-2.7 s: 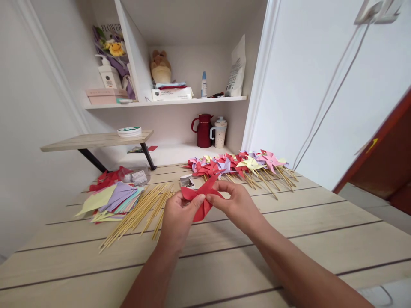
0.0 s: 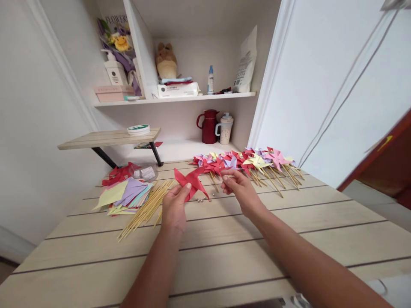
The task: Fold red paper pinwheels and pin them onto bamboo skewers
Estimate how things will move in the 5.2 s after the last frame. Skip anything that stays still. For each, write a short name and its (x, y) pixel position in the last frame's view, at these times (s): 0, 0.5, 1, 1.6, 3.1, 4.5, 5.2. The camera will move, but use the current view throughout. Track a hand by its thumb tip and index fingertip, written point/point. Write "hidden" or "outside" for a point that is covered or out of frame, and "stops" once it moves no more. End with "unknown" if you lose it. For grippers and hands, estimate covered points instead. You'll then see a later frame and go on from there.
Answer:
red paper pinwheel: (191, 182) (191, 182) (181, 184) (183, 185) (192, 187) (196, 189) (172, 181)
small metal thumbtack: hidden hidden hidden hidden hidden (216, 199) (220, 187)
left hand: (193, 183)/(191, 181) (192, 184)/(191, 183) (181, 187)/(180, 187) (184, 188)/(181, 188) (193, 190)/(190, 192) (198, 191)/(195, 191) (172, 184)/(171, 182)
right hand: (222, 175)/(220, 174) (224, 193)/(219, 194) (218, 198)/(211, 196) (217, 199)/(211, 200) (217, 209)/(214, 212) (217, 194)/(221, 195) (221, 187)/(222, 188)

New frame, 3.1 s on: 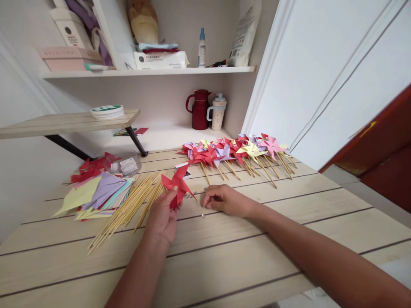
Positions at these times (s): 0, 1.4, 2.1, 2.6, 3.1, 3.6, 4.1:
red paper pinwheel: (178, 184) (183, 186) (153, 178) (161, 179) (167, 182) stops
small metal thumbtack: hidden (206, 196) (211, 182) (207, 187) (203, 187) stops
left hand: (180, 187)/(175, 190) (186, 189)/(182, 189) (154, 181)/(152, 180) (163, 183)/(159, 183) (167, 186)/(164, 184) stops
right hand: (208, 206)/(205, 210) (208, 191)/(213, 191) (213, 182)/(213, 183) (213, 187)/(208, 189) (211, 189)/(203, 188) stops

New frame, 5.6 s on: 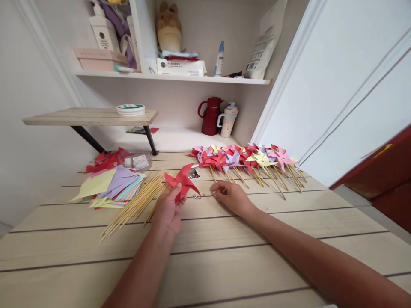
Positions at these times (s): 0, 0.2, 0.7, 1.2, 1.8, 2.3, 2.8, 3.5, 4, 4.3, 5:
red paper pinwheel: (182, 182) (183, 182) (184, 182) (184, 182) (192, 184) (198, 183) (202, 185) (203, 186) stops
left hand: (182, 185)/(180, 185) (182, 185)/(180, 185) (183, 185)/(181, 186) (184, 185)/(182, 187) (193, 185)/(191, 185) (196, 185)/(193, 189) (198, 187)/(197, 187) (202, 188)/(200, 188) (203, 189)/(202, 190) (202, 190)/(202, 193) (201, 190)/(205, 193)
right hand: (216, 194)/(212, 193) (216, 194)/(212, 193) (216, 193)/(212, 193) (216, 194)/(212, 195) (215, 189)/(216, 191) (210, 189)/(211, 193) (207, 191)/(209, 197) (209, 191)/(211, 196) (208, 191)/(210, 195) (209, 190)/(210, 194) (209, 188)/(209, 193)

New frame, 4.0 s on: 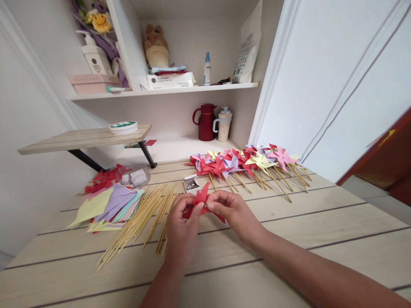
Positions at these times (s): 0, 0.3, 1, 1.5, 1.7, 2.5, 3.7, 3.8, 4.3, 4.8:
red paper pinwheel: (202, 201) (202, 202) (202, 202) (203, 198) (203, 199) (214, 205) (221, 212) (220, 213) (219, 213) (216, 210)
left hand: (201, 202)/(201, 203) (200, 204)/(201, 206) (200, 204)/(203, 206) (199, 202)/(201, 204) (204, 203)/(202, 203) (200, 210)/(210, 205) (205, 216)/(213, 211) (206, 217)/(214, 211) (205, 216)/(212, 209) (206, 212)/(213, 210)
right hand: (206, 204)/(209, 208) (207, 204)/(209, 207) (207, 201)/(208, 206) (207, 201)/(209, 203) (208, 200)/(210, 204) (215, 203)/(207, 182) (219, 205)/(212, 201) (219, 206)/(212, 203) (220, 208)/(215, 207) (220, 208)/(215, 207)

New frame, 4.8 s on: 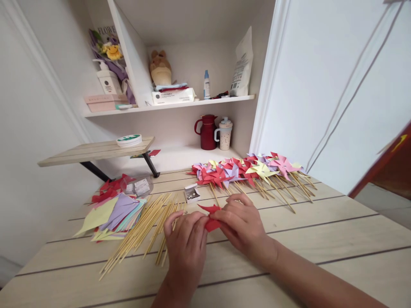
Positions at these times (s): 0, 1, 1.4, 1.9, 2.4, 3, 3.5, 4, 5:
red paper pinwheel: (213, 220) (218, 225) (219, 226) (219, 226) (220, 207) (219, 206) (241, 182) (237, 190) (232, 194)
left hand: (203, 222)/(210, 220) (202, 224)/(211, 221) (203, 225)/(212, 221) (207, 223)/(214, 220) (163, 204)/(173, 205) (174, 212)/(178, 212) (188, 219)/(192, 223) (156, 259)/(164, 263) (167, 254)/(179, 240)
right hand: (217, 218)/(212, 217) (219, 211)/(221, 215) (221, 213)/(215, 216) (219, 214)/(214, 219) (224, 202)/(224, 204) (221, 203)/(226, 205) (243, 182)/(247, 185) (237, 190)/(242, 190) (233, 194)/(239, 193)

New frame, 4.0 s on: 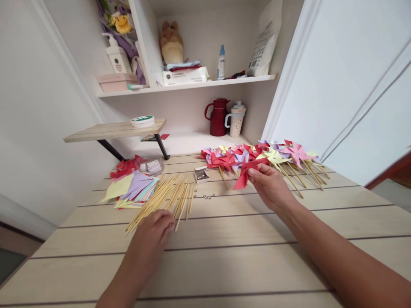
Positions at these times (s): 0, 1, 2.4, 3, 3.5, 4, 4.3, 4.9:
red paper pinwheel: (247, 171) (243, 174) (241, 176) stops
bamboo skewer: (191, 198) (191, 198) (192, 205) (203, 234) (211, 254) (214, 223) (220, 217) (219, 204)
left hand: (171, 224)/(177, 228) (179, 222)/(189, 212) (197, 260)/(200, 231) outside/(221, 276) (208, 246)/(207, 248) (207, 227)/(209, 231) (210, 218)/(213, 221) (210, 208)/(212, 212)
right hand: (248, 170)/(253, 171) (244, 174)/(249, 174) (243, 176)/(246, 175) (242, 176)/(248, 177) (243, 176)/(248, 177) (244, 175)/(247, 176) (241, 177)/(242, 179) (240, 174)/(243, 176)

